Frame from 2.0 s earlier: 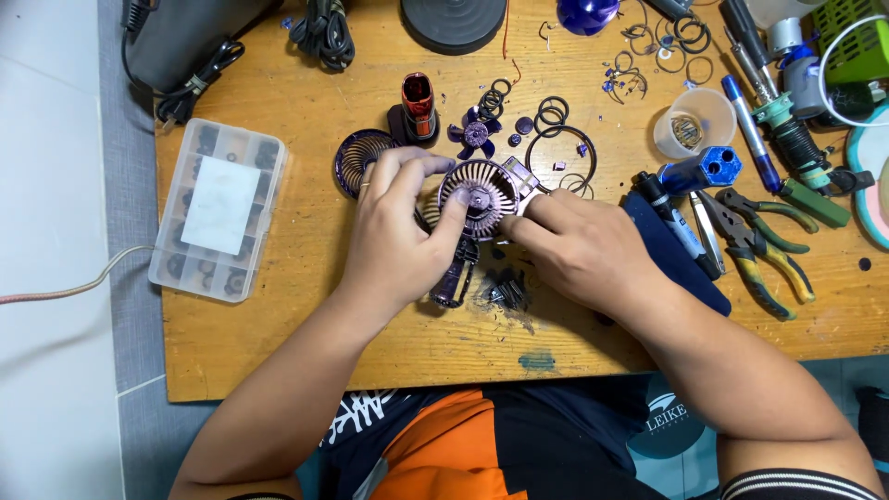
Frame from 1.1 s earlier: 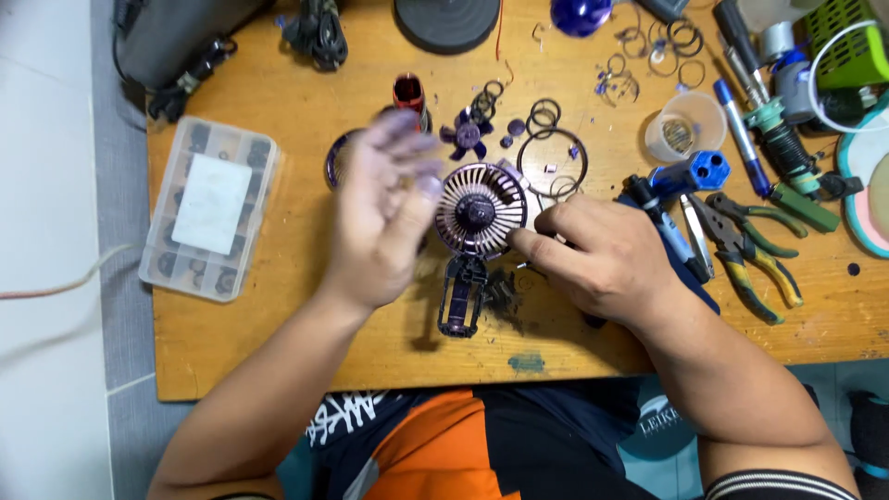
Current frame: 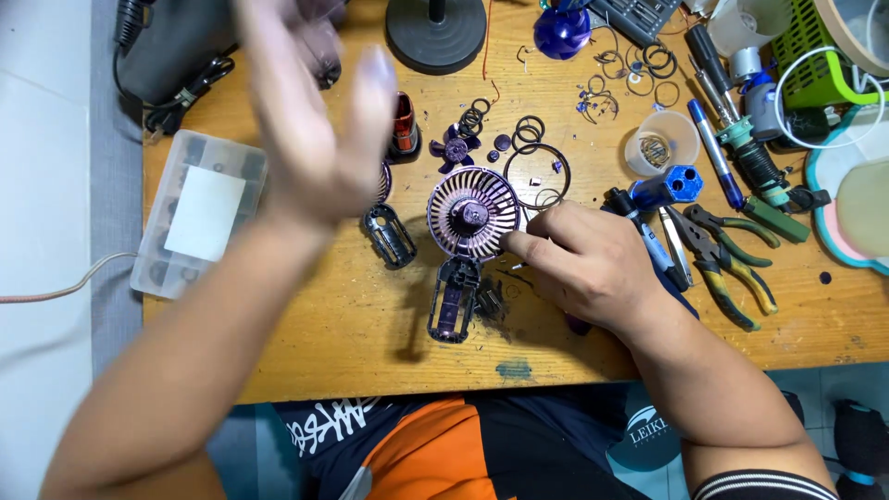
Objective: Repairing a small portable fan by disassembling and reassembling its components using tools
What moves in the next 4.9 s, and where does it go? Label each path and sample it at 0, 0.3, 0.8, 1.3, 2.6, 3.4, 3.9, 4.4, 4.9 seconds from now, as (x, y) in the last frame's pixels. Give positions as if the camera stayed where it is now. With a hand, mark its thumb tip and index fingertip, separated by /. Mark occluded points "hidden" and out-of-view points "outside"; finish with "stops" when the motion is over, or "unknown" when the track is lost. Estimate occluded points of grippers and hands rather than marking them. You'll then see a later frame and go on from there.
purple fan housing with handle: (471, 222) (469, 228) (444, 201) (438, 209) (458, 219) (466, 229) (456, 223) (457, 222) (427, 206)
gray precision screwdriver: hidden hidden (534, 228) (554, 285) (561, 282) (563, 296) (574, 256) (578, 246) (544, 238)
right hand: (535, 240)/(514, 237) (526, 248)/(513, 241) (552, 239)/(537, 194) (560, 270)/(542, 249) (519, 258)/(516, 239) (520, 273)/(512, 261) (537, 262)/(617, 205) (536, 244)/(639, 207) (564, 253)/(580, 239)

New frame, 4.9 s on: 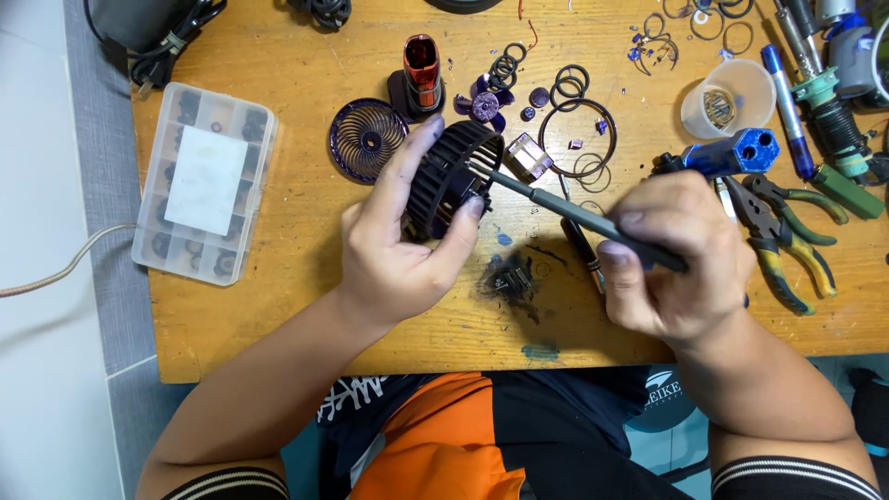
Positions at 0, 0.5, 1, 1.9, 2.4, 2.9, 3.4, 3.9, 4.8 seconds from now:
purple fan housing with handle: (451, 181) (450, 184) (447, 184) (449, 184) (452, 185) (455, 189) (452, 186) (456, 191) (469, 202)
gray precision screwdriver: (589, 221) (570, 225) (566, 229) (567, 229) (566, 227) (567, 229) (560, 232) stops
left hand: (474, 203)/(431, 130) (472, 205)/(431, 141) (466, 204)/(422, 137) (468, 205)/(431, 140) (471, 206)/(431, 138) (472, 208)/(434, 141) (472, 208)/(432, 140) (473, 210)/(436, 146) (479, 219)/(453, 168)
right hand: (611, 240)/(632, 224) (591, 251)/(621, 232) (581, 256)/(606, 237) (584, 257)/(612, 238) (582, 255)/(605, 240) (579, 257)/(605, 235) (569, 264)/(593, 227) (567, 254)/(586, 231) (574, 237)/(571, 253)

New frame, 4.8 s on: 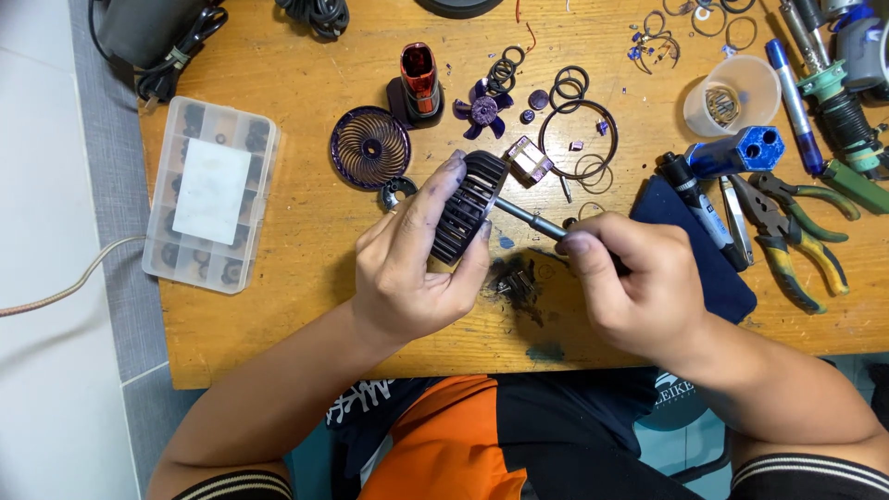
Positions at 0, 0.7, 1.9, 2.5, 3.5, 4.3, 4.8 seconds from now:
purple fan housing with handle: (467, 206) (470, 206) (481, 211) (484, 214) (489, 217) stops
left hand: (478, 222)/(449, 173) (482, 220)/(448, 169) (490, 222)/(463, 172) (494, 224)/(465, 174) (497, 226)/(470, 179) (499, 227)/(475, 181) (498, 224)/(478, 182)
right hand: (575, 237)/(573, 253) (552, 247)/(567, 227) (553, 241)/(577, 232) (560, 235)/(579, 226) (560, 237)/(585, 229) (556, 249)/(580, 238) (551, 247)/(567, 233)

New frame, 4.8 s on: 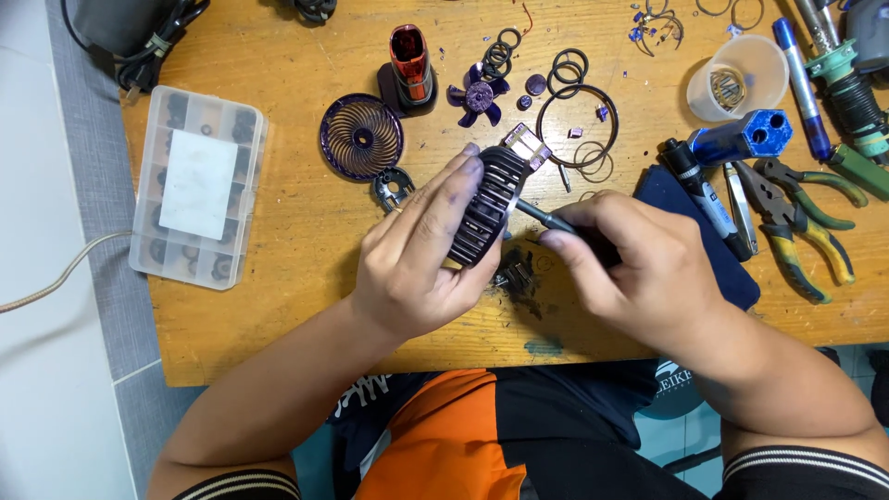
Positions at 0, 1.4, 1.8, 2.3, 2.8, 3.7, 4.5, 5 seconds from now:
purple fan housing with handle: (488, 206) (499, 223) (496, 217) (433, 177) (477, 202) (469, 201) stops
gray precision screwdriver: (567, 226) (558, 236) (554, 233) (611, 170) (590, 201) (575, 196) (560, 210) (557, 215)
left hand: (494, 214)/(472, 171) (494, 231)/(482, 197) (483, 245)/(484, 201) (451, 202)/(381, 121) (484, 213)/(461, 146) (493, 216)/(498, 180) (491, 203)/(493, 210) (492, 203)/(491, 216)
right hand: (550, 237)/(567, 223) (559, 246)/(571, 253) (558, 246)/(566, 249) (617, 179)/(623, 166) (608, 200)/(614, 201) (585, 204)/(581, 180) (567, 214)/(562, 196) (562, 218)/(559, 195)

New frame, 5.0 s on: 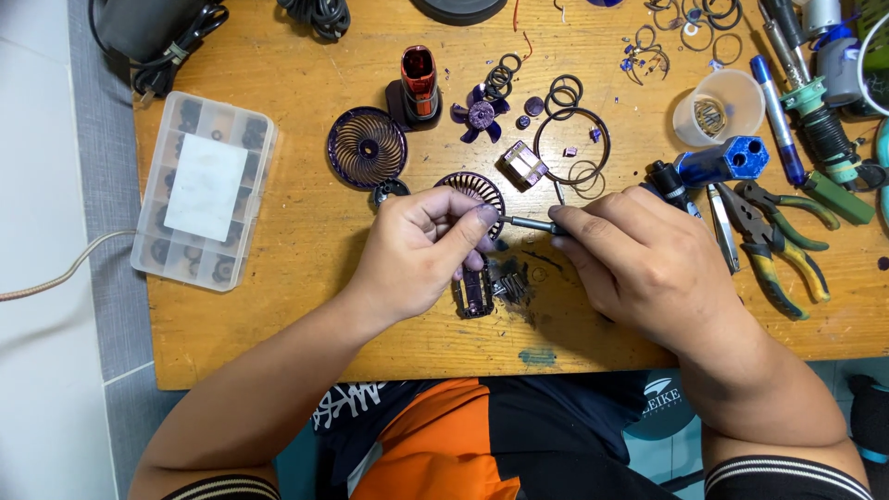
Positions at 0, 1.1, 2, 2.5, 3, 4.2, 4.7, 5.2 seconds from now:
purple fan housing with handle: (469, 214) (464, 218) (495, 239) (522, 202) (466, 187) (452, 199) (455, 201) (470, 208)
gray precision screwdriver: (553, 228) (557, 213) (589, 213) (623, 180) (581, 206) (550, 219) (547, 218) (559, 228)
left hand: (491, 216)/(490, 228) (437, 213)/(413, 223) (471, 200)/(473, 202) (524, 277)/(524, 199) (486, 217)/(474, 220) (486, 217)/(463, 171) (492, 221)/(466, 176) (489, 224)/(462, 177)
right hand: (558, 231)/(555, 210) (560, 220)/(563, 202) (541, 232)/(565, 232) (561, 214)/(592, 222) (587, 231)/(560, 215) (564, 230)/(563, 209) (562, 230)/(560, 206) (562, 241)/(570, 223)

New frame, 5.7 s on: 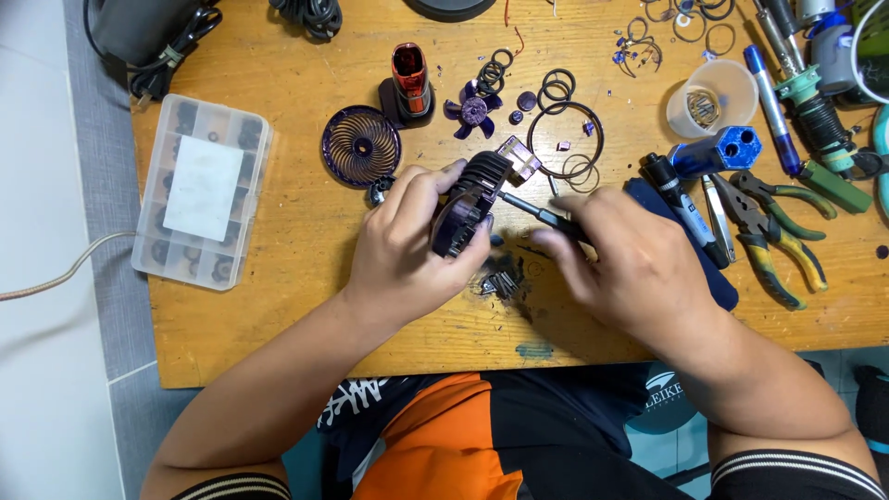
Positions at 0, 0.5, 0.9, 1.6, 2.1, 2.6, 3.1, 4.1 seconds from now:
left hand: (482, 218)/(450, 180) (485, 222)/(452, 182) (482, 224)/(454, 189) (482, 227)/(460, 193) (486, 230)/(460, 192) (488, 230)/(465, 190) (484, 231)/(469, 194) (481, 227)/(464, 187)
right hand: (546, 229)/(561, 210) (549, 229)/(566, 218) (544, 233)/(570, 225) (538, 245)/(561, 215) (538, 241)/(560, 219) (539, 249)/(574, 218) (544, 242)/(576, 224) (553, 229)/(582, 234)

